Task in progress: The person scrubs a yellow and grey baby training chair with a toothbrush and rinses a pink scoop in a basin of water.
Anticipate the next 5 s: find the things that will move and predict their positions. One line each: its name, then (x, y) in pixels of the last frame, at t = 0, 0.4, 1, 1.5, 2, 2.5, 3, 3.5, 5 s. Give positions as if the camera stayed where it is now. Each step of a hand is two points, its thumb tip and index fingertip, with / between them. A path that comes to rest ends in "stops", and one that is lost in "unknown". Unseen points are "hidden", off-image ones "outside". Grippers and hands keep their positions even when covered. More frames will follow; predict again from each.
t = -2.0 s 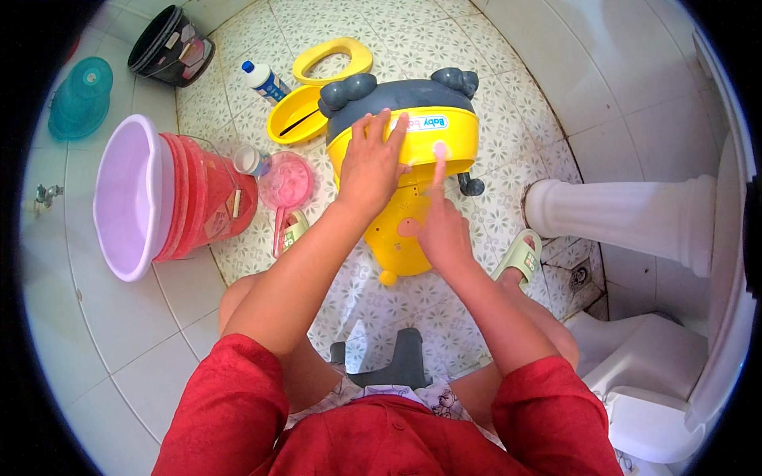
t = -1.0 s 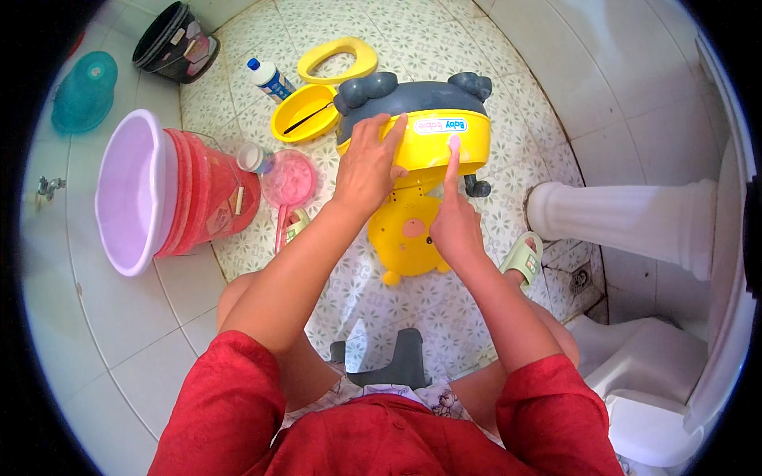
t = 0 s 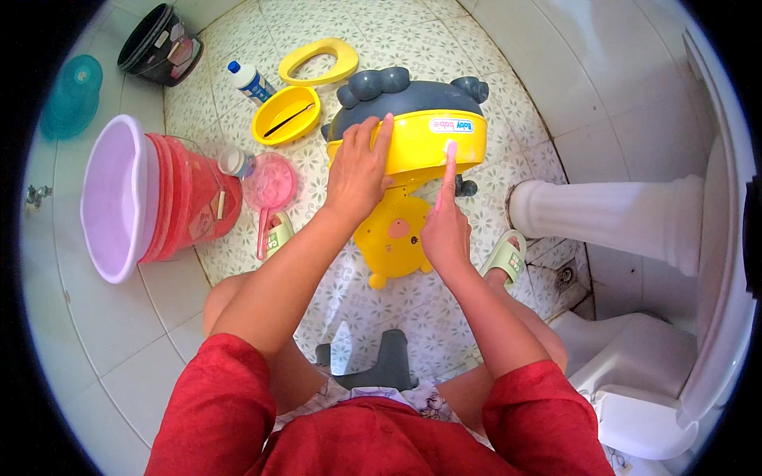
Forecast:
pink toothbrush: (448, 175) (435, 177) (450, 187) (461, 192) (445, 182) (451, 186) (425, 188) stops
left hand: (386, 175)/(393, 115) (369, 172)/(372, 117) (391, 183)/(397, 129) (397, 180)/(411, 123) (391, 172)/(403, 115) (396, 171)/(408, 117) (394, 170)/(406, 121) stops
right hand: (436, 210)/(458, 149) (414, 229)/(445, 155) (439, 217)/(462, 162) (455, 224)/(476, 167) (439, 218)/(456, 156) (441, 223)/(465, 165) (419, 238)/(429, 172) (418, 232)/(436, 169) (416, 233)/(435, 164)

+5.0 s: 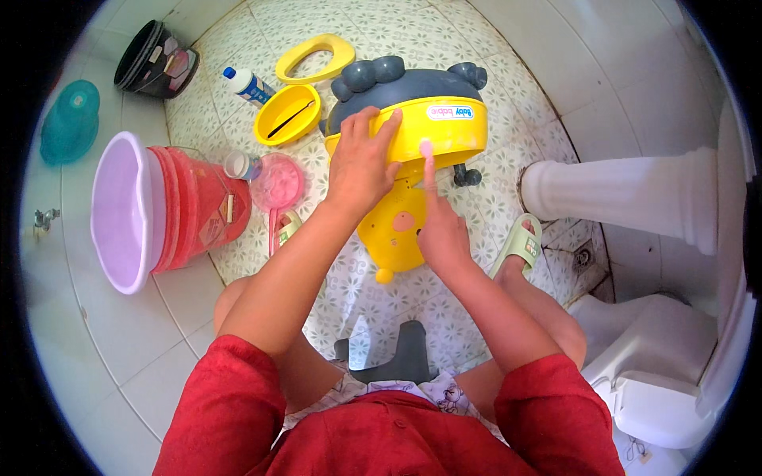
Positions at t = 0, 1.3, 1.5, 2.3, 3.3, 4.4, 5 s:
pink toothbrush: (429, 173) (448, 166) (452, 167) (444, 166) (426, 169) (451, 167) (438, 172)
right hand: (424, 223)/(437, 151) (436, 213)/(451, 146) (442, 208)/(460, 144) (425, 218)/(449, 146) (433, 203)/(424, 141) (446, 208)/(450, 140) (437, 214)/(440, 145)

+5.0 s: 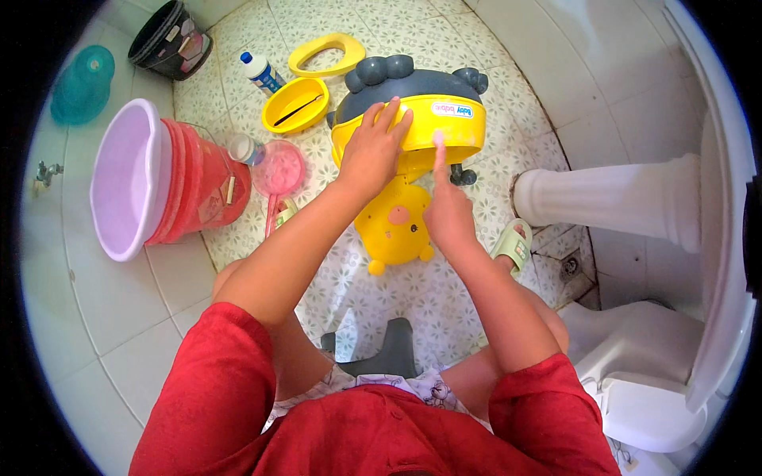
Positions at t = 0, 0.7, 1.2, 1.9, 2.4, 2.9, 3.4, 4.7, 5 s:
pink toothbrush: (439, 163) (438, 169) (457, 164) (454, 163) (424, 166) (450, 162) (435, 165) (420, 171) (449, 164)
right hand: (436, 204)/(443, 139) (426, 209)/(441, 144) (439, 204)/(458, 141) (431, 205)/(458, 140) (418, 211)/(422, 146) (437, 203)/(454, 137) (420, 212)/(437, 142) (417, 217)/(420, 149) (443, 202)/(454, 139)

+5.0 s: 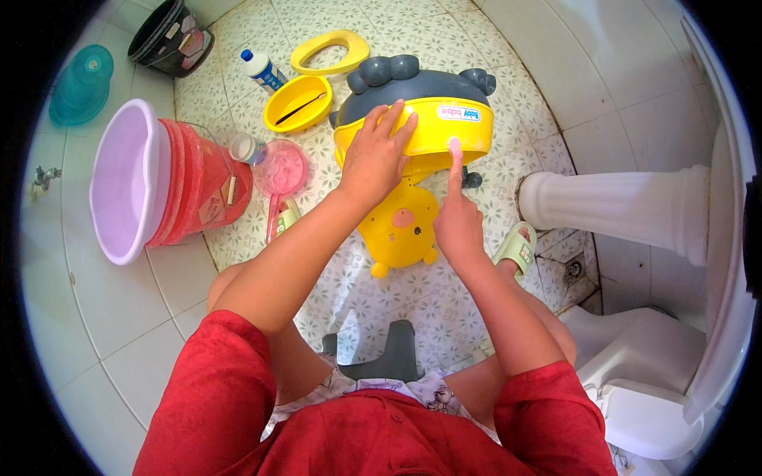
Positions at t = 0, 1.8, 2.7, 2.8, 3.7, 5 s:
pink toothbrush: (455, 170) (458, 171) (456, 167) (447, 169) (434, 174) (453, 164)
right hand: (448, 208)/(460, 144) (436, 213)/(465, 147) (450, 207)/(462, 144) (438, 212)/(453, 146) (422, 220)/(436, 152) (444, 204)/(459, 140)

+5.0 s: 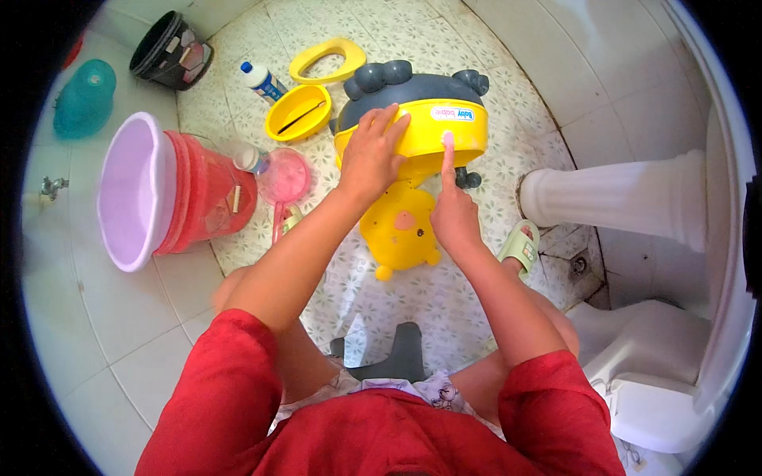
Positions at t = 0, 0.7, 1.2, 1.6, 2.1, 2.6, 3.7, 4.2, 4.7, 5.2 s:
pink toothbrush: (448, 163) (415, 172) (433, 155) (425, 164) (417, 169) (418, 170) (419, 160) (427, 163) stops
left hand: (396, 157)/(407, 116) (390, 154)/(400, 115) (388, 159)/(403, 117) (376, 155)/(389, 118) (385, 157)/(400, 117) (384, 160)/(397, 121) (392, 157)/(405, 118) stops
right hand: (441, 203)/(452, 140) (423, 213)/(409, 148) (433, 207)/(426, 131) (431, 211)/(420, 143) (421, 219)/(415, 148) (424, 217)/(412, 149) (418, 212)/(415, 143) (439, 206)/(424, 142) (432, 213)/(427, 144) (432, 212)/(428, 142)

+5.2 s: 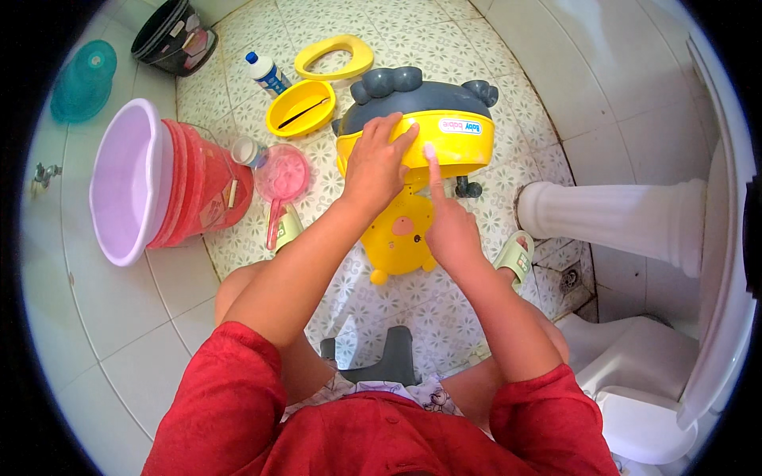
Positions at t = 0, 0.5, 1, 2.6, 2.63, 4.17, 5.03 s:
right hand: (435, 223)/(437, 152) (441, 217)/(449, 145) (445, 217)/(450, 148) (419, 232)/(418, 156) (419, 232)/(418, 156) (444, 213)/(448, 143) (427, 226)/(451, 144)

